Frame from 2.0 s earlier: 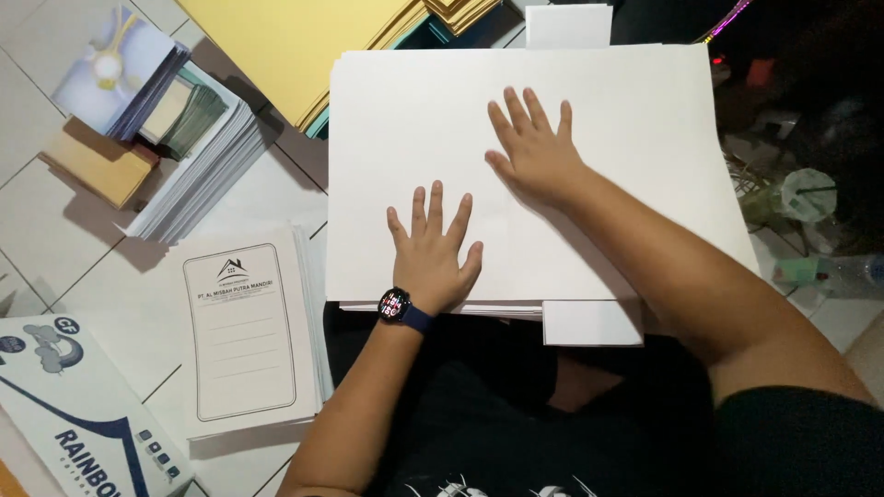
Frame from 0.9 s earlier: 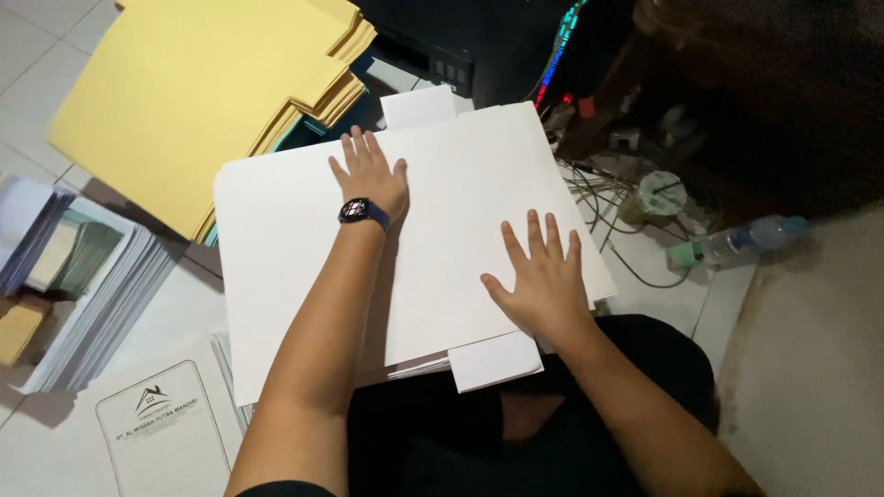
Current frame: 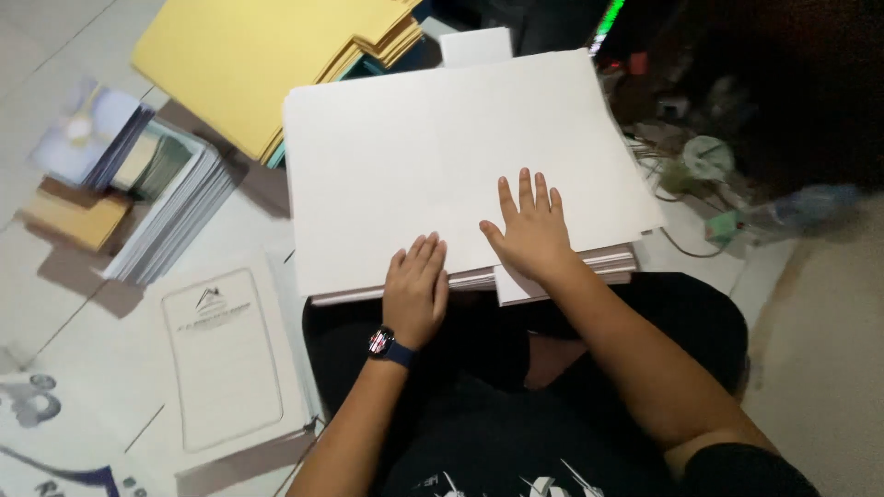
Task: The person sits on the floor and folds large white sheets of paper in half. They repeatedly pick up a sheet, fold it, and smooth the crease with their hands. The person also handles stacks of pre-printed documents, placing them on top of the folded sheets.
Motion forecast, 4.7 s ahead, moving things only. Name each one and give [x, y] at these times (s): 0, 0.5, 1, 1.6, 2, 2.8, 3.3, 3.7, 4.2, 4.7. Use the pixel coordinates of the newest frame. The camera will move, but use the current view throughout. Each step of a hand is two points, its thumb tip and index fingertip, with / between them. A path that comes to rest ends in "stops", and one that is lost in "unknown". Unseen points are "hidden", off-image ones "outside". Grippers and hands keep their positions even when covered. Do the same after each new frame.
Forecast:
printed sheet with house logo: [224, 359] [224, 359] [232, 345] [133, 351] [278, 185] [535, 150] [533, 151] stops
left hand: [443, 269]/[445, 238] [245, 314]/[247, 305] [206, 360]/[157, 378] [43, 426]/[24, 417] [219, 291]/[178, 277] [469, 197]/[452, 147] [467, 199]/[454, 154] [467, 202]/[453, 150] [468, 203]/[454, 155] [467, 203]/[454, 157]
right hand: [480, 216]/[502, 182] [288, 330]/[291, 275] [302, 404]/[265, 385] [273, 401]/[248, 371] [452, 291]/[468, 259] [618, 191]/[630, 163] [614, 193]/[632, 168] [623, 182]/[627, 178] [631, 189]/[627, 162] [612, 191]/[623, 167]

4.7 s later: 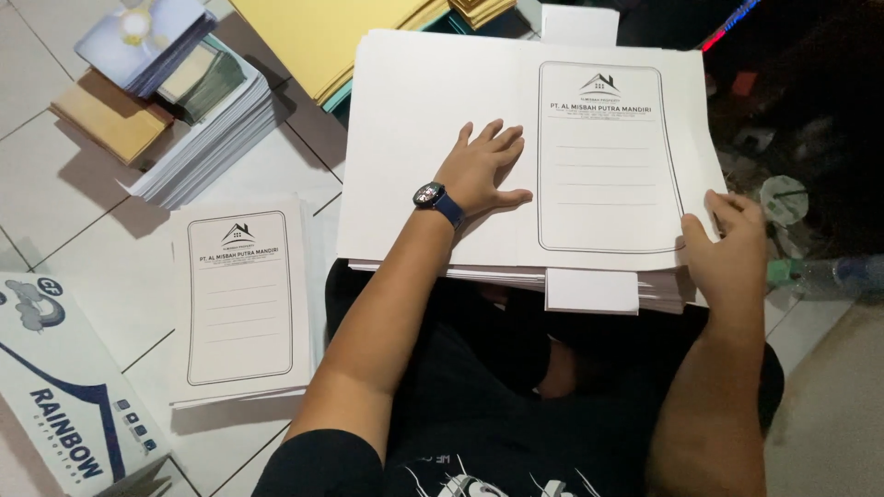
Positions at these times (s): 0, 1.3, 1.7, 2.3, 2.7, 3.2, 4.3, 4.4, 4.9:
left hand: [528, 202]/[523, 151] [496, 130]/[507, 103] [472, 132]/[483, 106] [473, 130]/[483, 108] [500, 134]/[484, 115] [534, 159]/[526, 124] [540, 154]/[520, 116] [539, 178]/[516, 134] [485, 171]/[480, 134]
right hand: [693, 220]/[707, 198] [511, 257]/[510, 217] [516, 216]/[516, 180] [512, 105]/[515, 72] [594, 169]/[606, 138] [645, 201]/[675, 175] [621, 193]/[641, 161] [619, 194]/[640, 162] [520, 211]/[518, 170]

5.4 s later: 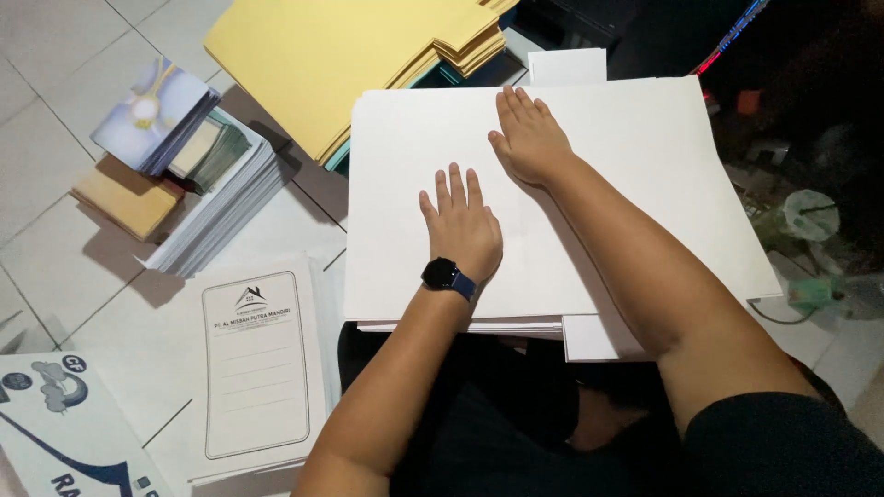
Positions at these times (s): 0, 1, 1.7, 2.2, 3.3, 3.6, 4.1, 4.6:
left hand: [486, 210]/[470, 170] [544, 195]/[526, 154] [551, 170]/[538, 138] [531, 308]/[524, 266] [555, 186]/[528, 155] [555, 119]/[523, 88] [538, 278]/[529, 233] [267, 359]/[257, 350]
right hand: [490, 132]/[499, 95] [644, 243]/[682, 208] [642, 240]/[683, 205] [562, 256]/[586, 216] [626, 242]/[664, 211] [629, 244]/[670, 203] [609, 259]/[646, 215] [332, 386]/[354, 310]

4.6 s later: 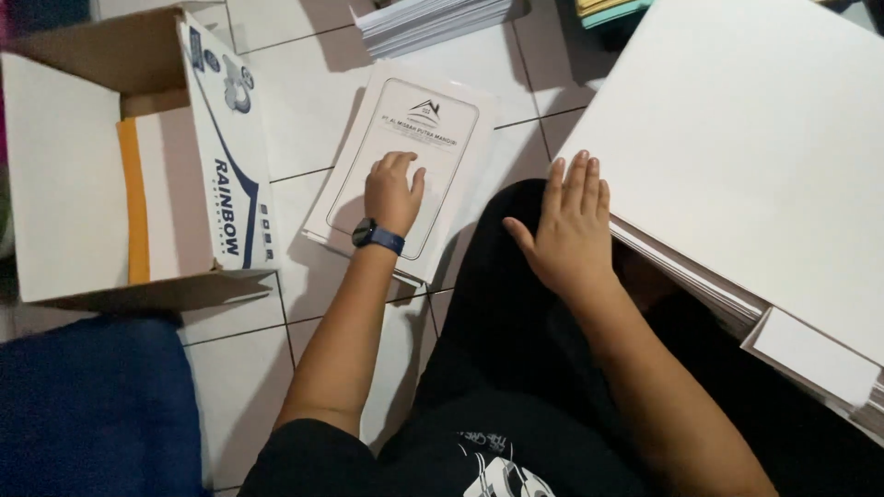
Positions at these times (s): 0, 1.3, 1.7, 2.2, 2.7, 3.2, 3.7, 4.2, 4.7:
printed sheet with house logo: [401, 173] [402, 25] outside outside outside outside outside outside outside
left hand: [424, 172]/[418, 159] [276, 120]/[269, 127] [845, 151]/[802, 166] [826, 212]/[838, 160] [809, 233]/[838, 159] [797, 233]/[829, 157] [794, 232]/[825, 155] stops
right hand: [503, 226]/[560, 172] [514, 234]/[552, 177] outside outside outside outside outside outside outside

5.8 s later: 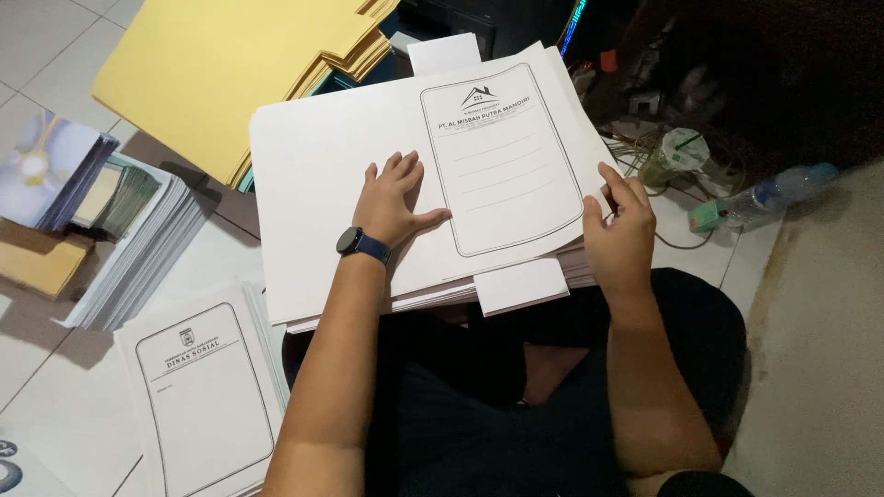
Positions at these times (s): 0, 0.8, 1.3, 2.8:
right hand: [591, 203]/[598, 171] [607, 212]/[612, 191] [636, 229]/[613, 218] [622, 225]/[636, 224]

